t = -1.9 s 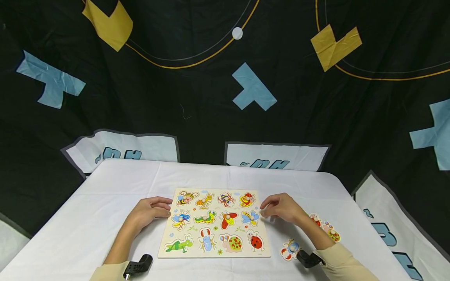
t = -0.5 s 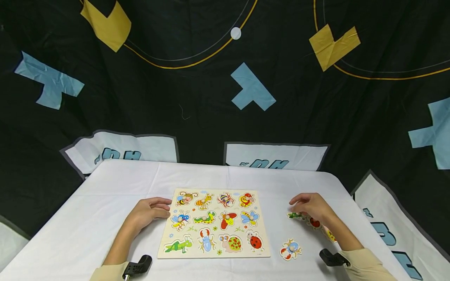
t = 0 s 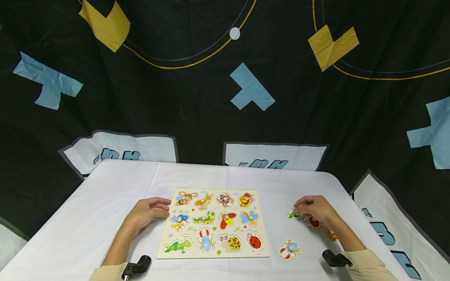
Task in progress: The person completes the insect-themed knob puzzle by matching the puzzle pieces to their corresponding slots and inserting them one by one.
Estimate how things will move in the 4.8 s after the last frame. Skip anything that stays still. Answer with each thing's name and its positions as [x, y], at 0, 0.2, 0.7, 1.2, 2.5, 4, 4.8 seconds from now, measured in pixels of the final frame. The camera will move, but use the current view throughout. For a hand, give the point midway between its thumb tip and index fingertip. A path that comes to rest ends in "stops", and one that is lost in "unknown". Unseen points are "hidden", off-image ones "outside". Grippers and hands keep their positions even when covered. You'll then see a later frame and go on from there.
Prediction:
green grasshopper puzzle piece: [297, 215] [297, 215] [297, 214] [297, 214] [296, 214] [274, 212] [253, 213]
right hand: [289, 207] [290, 209] [289, 210] [288, 211] [288, 211] [268, 208] [249, 210]

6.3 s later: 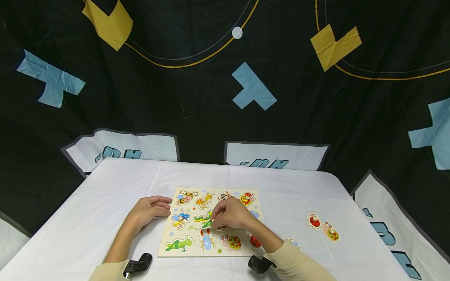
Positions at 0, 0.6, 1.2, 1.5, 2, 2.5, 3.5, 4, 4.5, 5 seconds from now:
green grasshopper puzzle piece: [210, 224] [194, 233] [181, 242] stops
right hand: [208, 223] [192, 231] [179, 239] [174, 241] [173, 241] [172, 243] [175, 240] [188, 231] [208, 224] [233, 220]

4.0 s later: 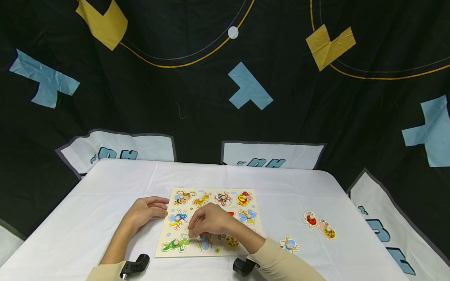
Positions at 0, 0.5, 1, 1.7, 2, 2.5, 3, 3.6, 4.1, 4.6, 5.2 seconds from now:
right hand: [186, 232] [205, 224] [230, 220] [258, 225] [266, 228] [276, 237] [282, 243] [283, 245] [283, 245] [282, 243] [278, 237]

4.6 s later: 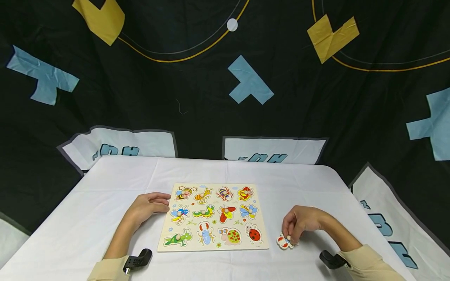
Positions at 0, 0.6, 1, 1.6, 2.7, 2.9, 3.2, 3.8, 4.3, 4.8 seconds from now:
blue and red stag beetle puzzle piece: [286, 241] [284, 235] [277, 231] [262, 228] [230, 224] [225, 225] [220, 227] [209, 232] [207, 234] [206, 235]
right hand: [283, 238] [279, 232] [271, 228] [257, 225] [224, 221] [220, 222] [215, 224] [205, 228] [201, 231] [200, 231]

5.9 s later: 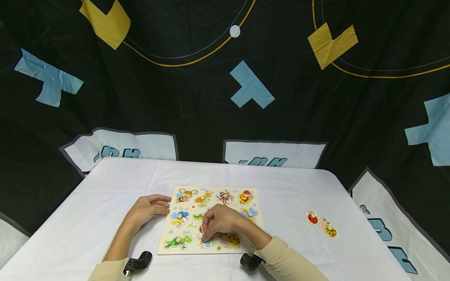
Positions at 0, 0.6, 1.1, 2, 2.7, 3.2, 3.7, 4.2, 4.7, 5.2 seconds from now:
right hand: [200, 235] [200, 235] [205, 231] [236, 213] [265, 208] [280, 206] [296, 206] [308, 211] [318, 219] [320, 225]

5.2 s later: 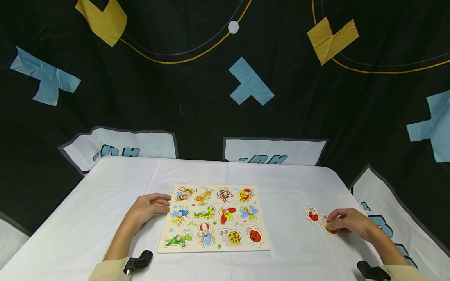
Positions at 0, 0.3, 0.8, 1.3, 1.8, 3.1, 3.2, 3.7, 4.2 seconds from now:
pink snail puzzle piece with spotted yellow shell: [329, 226] [329, 226] [329, 226] [328, 226] [327, 223] [297, 217] [294, 216] [285, 218] [277, 220]
right hand: [321, 223] [321, 223] [321, 223] [322, 223] [321, 221] [291, 214] [288, 214] [279, 215] [271, 218]

